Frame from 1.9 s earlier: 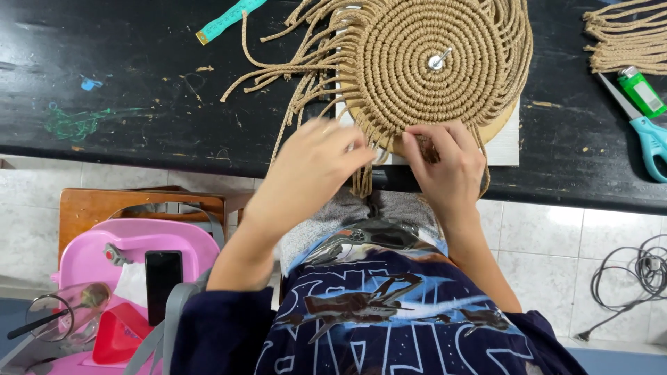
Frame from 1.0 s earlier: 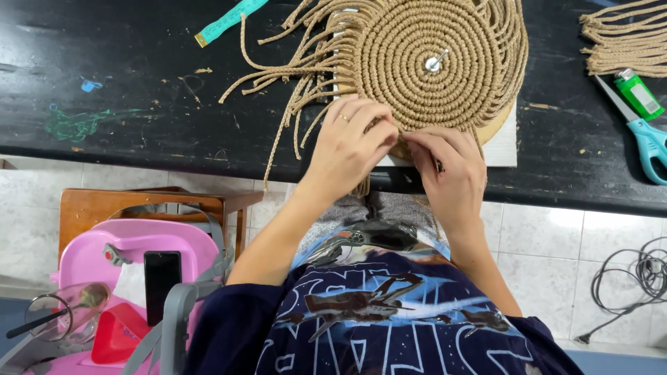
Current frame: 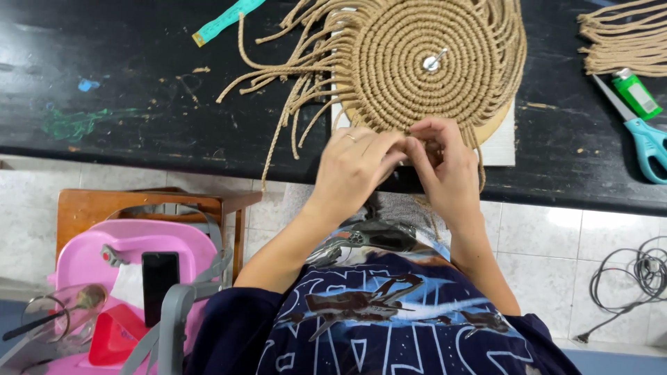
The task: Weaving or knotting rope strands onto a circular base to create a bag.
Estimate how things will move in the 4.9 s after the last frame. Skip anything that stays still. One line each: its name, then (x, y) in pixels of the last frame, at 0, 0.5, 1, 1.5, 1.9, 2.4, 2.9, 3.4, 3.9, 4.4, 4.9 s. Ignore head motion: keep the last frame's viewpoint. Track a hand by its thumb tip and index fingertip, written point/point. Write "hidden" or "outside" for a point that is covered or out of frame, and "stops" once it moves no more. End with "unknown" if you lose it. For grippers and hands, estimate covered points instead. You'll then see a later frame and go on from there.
left hand: (407, 155)/(403, 136) (370, 144)/(371, 141) (393, 136)/(385, 136) (378, 143)/(373, 134) (403, 131)/(388, 123) (406, 186)/(408, 154) (425, 192)/(433, 178) (414, 124)/(410, 116) (415, 159)/(408, 147) (403, 199)/(401, 195) (388, 144)/(384, 143)
right hand: (409, 138)/(416, 130) (412, 140)/(423, 120) (407, 135)/(411, 131) (405, 135)/(416, 136) (416, 163)/(437, 154) (423, 158)/(429, 160) (428, 183)/(407, 152) (435, 147)/(437, 130) (422, 151)/(429, 148) (417, 152)/(424, 151) (429, 154)/(440, 130)

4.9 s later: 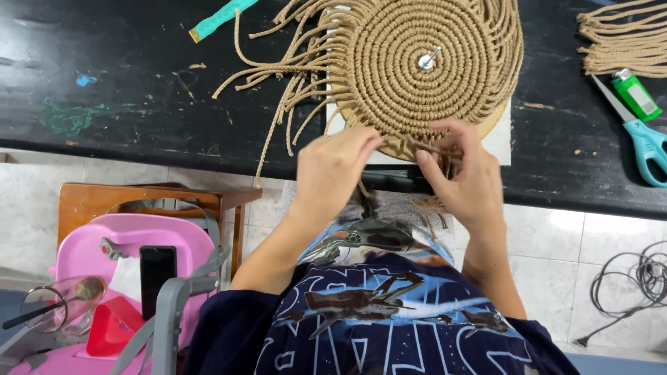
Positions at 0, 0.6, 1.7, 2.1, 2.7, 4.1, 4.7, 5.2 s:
left hand: (381, 142)/(377, 142) (385, 145)/(381, 145) (414, 137)/(415, 128) (411, 133)/(410, 128) (402, 152)/(403, 149) (389, 168)/(394, 149) (402, 174)/(380, 144) (391, 139)/(393, 139)
right hand: (422, 153)/(433, 129) (409, 138)/(410, 133) (415, 137)/(423, 129) (418, 142)/(427, 141) (416, 144)/(419, 147) (410, 162)/(416, 144) (426, 151)/(432, 140) (413, 142)/(414, 129)

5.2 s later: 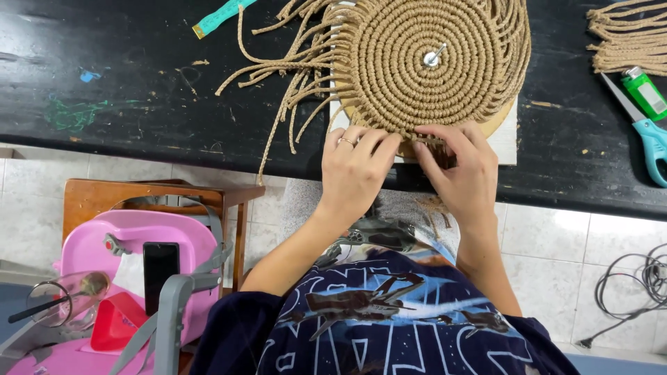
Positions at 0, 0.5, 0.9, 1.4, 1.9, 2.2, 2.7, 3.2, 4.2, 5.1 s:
left hand: (395, 138)/(397, 138) (379, 140)/(382, 147) (384, 151)/(378, 146) (400, 137)/(396, 130) (395, 137)/(384, 139) (390, 144)/(380, 149) (408, 131)/(398, 126) (409, 183)/(405, 165) (407, 128)/(401, 119) (420, 170)/(410, 161)
right hand: (417, 141)/(419, 128) (412, 133)/(422, 133) (411, 137)/(425, 134) (407, 137)/(414, 141) (409, 138)/(411, 133) (407, 135)/(411, 132) (419, 135)/(422, 129) (425, 169)/(441, 162) (423, 169)/(430, 160) (427, 161)/(434, 150)

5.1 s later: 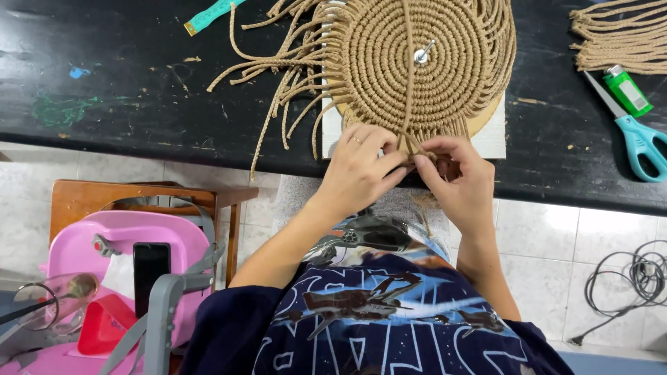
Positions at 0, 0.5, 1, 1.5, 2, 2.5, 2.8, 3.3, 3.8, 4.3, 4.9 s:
left hand: (411, 164)/(401, 156) (419, 184)/(410, 148) (387, 144)/(390, 128) (371, 155)/(370, 162) (388, 156)/(398, 151) (416, 137)/(413, 128) (415, 135)/(410, 129) (413, 148)/(407, 143) (383, 250)/(347, 242) (391, 146)/(390, 140) (395, 137)/(388, 136)
right hand: (418, 156)/(424, 145) (415, 156)/(429, 143) (419, 153)/(426, 134) (406, 134)/(416, 131) (420, 130)/(412, 134) (423, 133)/(426, 125) (418, 141)/(418, 135) (421, 143)/(424, 144) (421, 139)/(424, 144) (424, 139)/(432, 121) (407, 140)/(410, 130)

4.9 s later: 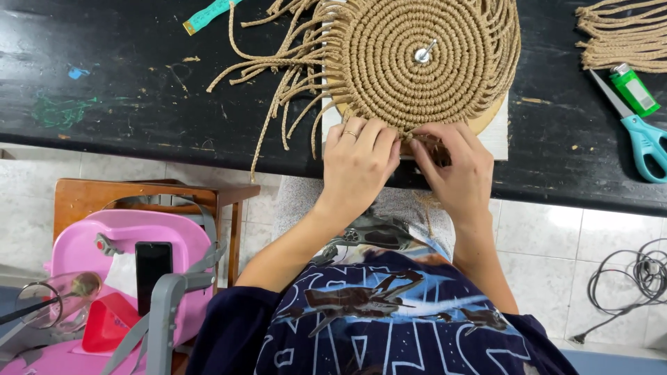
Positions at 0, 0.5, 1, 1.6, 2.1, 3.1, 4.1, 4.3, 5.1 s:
left hand: (397, 137)/(391, 136) (369, 138)/(368, 148) (396, 133)/(393, 124) (396, 142)/(386, 142) (387, 143)/(382, 145) (416, 207)/(414, 158) (424, 166)/(428, 175) (414, 93)/(420, 82) (424, 160)/(416, 155)
right hand: (410, 139)/(413, 130) (413, 131)/(420, 132) (408, 134)/(415, 136) (407, 138)/(414, 131) (404, 132)/(409, 128) (426, 159)/(443, 157) (429, 161)/(431, 146) (450, 140)/(438, 137) (430, 151)/(431, 151)

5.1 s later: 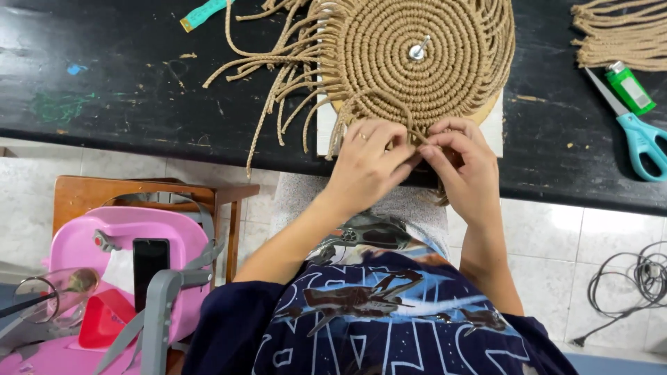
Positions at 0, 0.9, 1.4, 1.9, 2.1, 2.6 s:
left hand: (418, 155)/(410, 151) (378, 138)/(377, 131) (391, 133)/(396, 133) (391, 137)/(390, 133) (389, 147)/(383, 145) (394, 135)/(405, 130)
right hand: (423, 146)/(425, 146) (424, 147)/(437, 125) (421, 139)/(420, 131) (415, 134)/(415, 127) (410, 131)/(417, 128) (417, 131)/(419, 131)

